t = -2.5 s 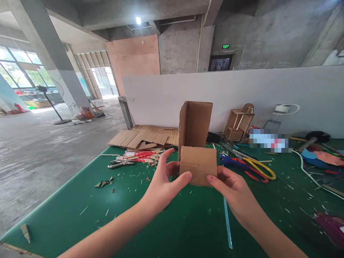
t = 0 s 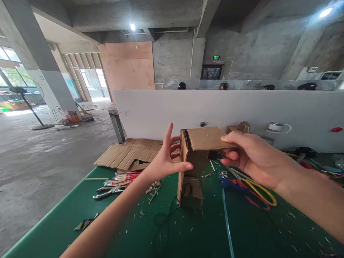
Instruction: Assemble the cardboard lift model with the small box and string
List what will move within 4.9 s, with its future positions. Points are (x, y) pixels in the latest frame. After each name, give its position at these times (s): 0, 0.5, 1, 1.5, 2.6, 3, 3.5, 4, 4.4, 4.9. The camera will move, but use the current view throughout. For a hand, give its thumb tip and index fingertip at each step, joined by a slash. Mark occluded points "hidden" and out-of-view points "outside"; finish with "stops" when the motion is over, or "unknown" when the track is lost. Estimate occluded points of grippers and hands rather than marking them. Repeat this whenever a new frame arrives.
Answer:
small flat cardboard panel: (209, 139) (207, 134) (205, 133) (202, 135) (202, 137) (200, 137) (200, 138) (200, 136) stops
tall cardboard lift frame with small box and string: (193, 169) (193, 169) (192, 169) (191, 173) (192, 186) stops
left hand: (192, 166)/(170, 123) (194, 165)/(180, 123) (191, 146)/(192, 125) (192, 141)/(196, 133) (186, 143)/(193, 138) (183, 144)/(191, 138) (186, 144)/(193, 139) (183, 142)/(191, 138) stops
right hand: (218, 137)/(222, 139) (214, 130)/(215, 130) (213, 127)/(212, 127) (208, 127)/(205, 129) (192, 151)/(187, 147) (189, 150)/(184, 150) (188, 148)/(181, 147) (191, 148)/(185, 144) (190, 148)/(184, 146) (190, 148)/(183, 147)

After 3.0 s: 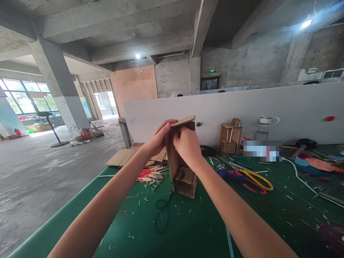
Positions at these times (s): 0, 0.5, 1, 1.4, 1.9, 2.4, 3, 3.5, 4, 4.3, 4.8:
left hand: (169, 123)/(177, 123) (171, 123)/(178, 123) (169, 122)/(178, 122) (168, 122)/(177, 122) (169, 122)/(176, 122) (170, 124)/(176, 124) (171, 124)/(177, 123) (168, 124)/(177, 122) (174, 130)/(185, 122) (173, 129)/(181, 122) (172, 130)/(183, 125)
right hand: (177, 131)/(175, 135) (176, 131)/(173, 133) (178, 131)/(176, 130) (178, 131)/(175, 133) (178, 131)/(174, 133) (177, 131)/(173, 132) (185, 133)/(185, 131) (194, 133)/(194, 134) stops

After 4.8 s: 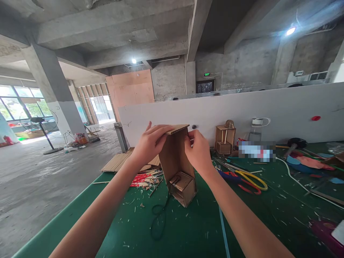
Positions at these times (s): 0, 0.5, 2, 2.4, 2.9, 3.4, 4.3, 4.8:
left hand: (165, 135)/(176, 129) (131, 148)/(120, 120) (175, 131)/(182, 132) (177, 132)/(181, 134) (178, 129)/(183, 114) (169, 132)/(173, 117) (181, 124)/(186, 121) (180, 134)/(191, 127)
right hand: (187, 137)/(186, 138) (189, 137)/(189, 138) (188, 141)/(187, 143) (188, 141)/(189, 143) (191, 140)/(190, 139) (192, 139)/(195, 135) (184, 137)/(181, 141) (184, 135)/(181, 140)

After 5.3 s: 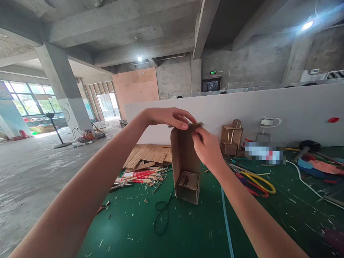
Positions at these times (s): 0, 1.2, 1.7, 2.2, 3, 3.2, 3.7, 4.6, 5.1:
small flat cardboard panel: (191, 125) (191, 125) (192, 127) (191, 126) (188, 127) (188, 127) (189, 128) (188, 128) (181, 124)
tall cardboard lift frame with small box and string: (187, 163) (187, 163) (186, 164) (186, 164) (187, 163) (187, 164) (186, 165) (184, 163) (176, 153)
left hand: (188, 129)/(196, 125) (187, 130)/(198, 123) (187, 133)/(198, 127) (187, 134)/(197, 128) (182, 118)/(189, 119) (180, 143)/(183, 125) (174, 140)/(183, 126) (153, 122)/(162, 124) (168, 141)/(162, 121)
right hand: (194, 133)/(192, 139) (196, 132)/(194, 139) (197, 131)/(191, 135) (196, 132)/(191, 134) (195, 133)/(193, 137) (195, 133)/(193, 137) (196, 133)/(194, 138) (194, 135)/(194, 138) (189, 134)/(184, 118)

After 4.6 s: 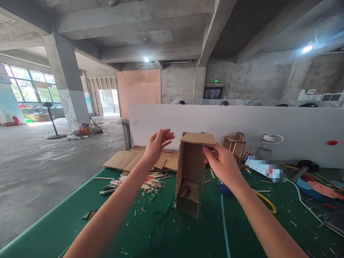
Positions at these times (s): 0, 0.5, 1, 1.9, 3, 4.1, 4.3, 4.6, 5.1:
small flat cardboard panel: (198, 138) (193, 136) (191, 134) (191, 133) (193, 139) (200, 138) (200, 137) (201, 137) (203, 135)
tall cardboard lift frame with small box and string: (190, 175) (185, 165) (185, 160) (185, 157) (190, 171) (195, 175) (195, 175) (197, 174) (198, 173)
left hand: (161, 128)/(170, 130) (177, 151)/(171, 128) (182, 145)/(183, 131) (186, 149)/(181, 125) (212, 130)/(202, 142) (204, 150)/(210, 135) (200, 148)/(209, 135) (199, 147)/(207, 135) (200, 144)/(208, 135)
right hand: (204, 148)/(202, 150) (200, 147)/(196, 130) (202, 140)/(191, 135) (201, 145)/(189, 133) (200, 148)/(199, 147) (202, 149)/(200, 149) stops

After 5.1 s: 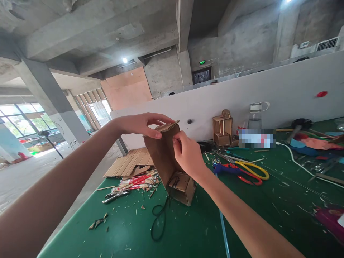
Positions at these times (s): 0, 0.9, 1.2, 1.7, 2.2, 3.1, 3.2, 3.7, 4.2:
small flat cardboard panel: (167, 127) (166, 129) (166, 129) (167, 131) (164, 130) stops
left hand: (163, 137)/(176, 125) (162, 141)/(176, 126) (161, 141)/(175, 125) (162, 143)/(177, 126) (161, 143)/(174, 123) (156, 147)/(172, 127) (157, 146)/(172, 127) (160, 147)/(165, 123) (161, 141)/(157, 128)
right hand: (176, 141)/(173, 141) (173, 139)/(171, 141) (172, 136)/(168, 136) (173, 136)/(171, 138) (173, 134)/(171, 138) (176, 132)/(174, 126) (176, 132)/(174, 126) (179, 133)/(174, 125) (181, 135)/(173, 123)

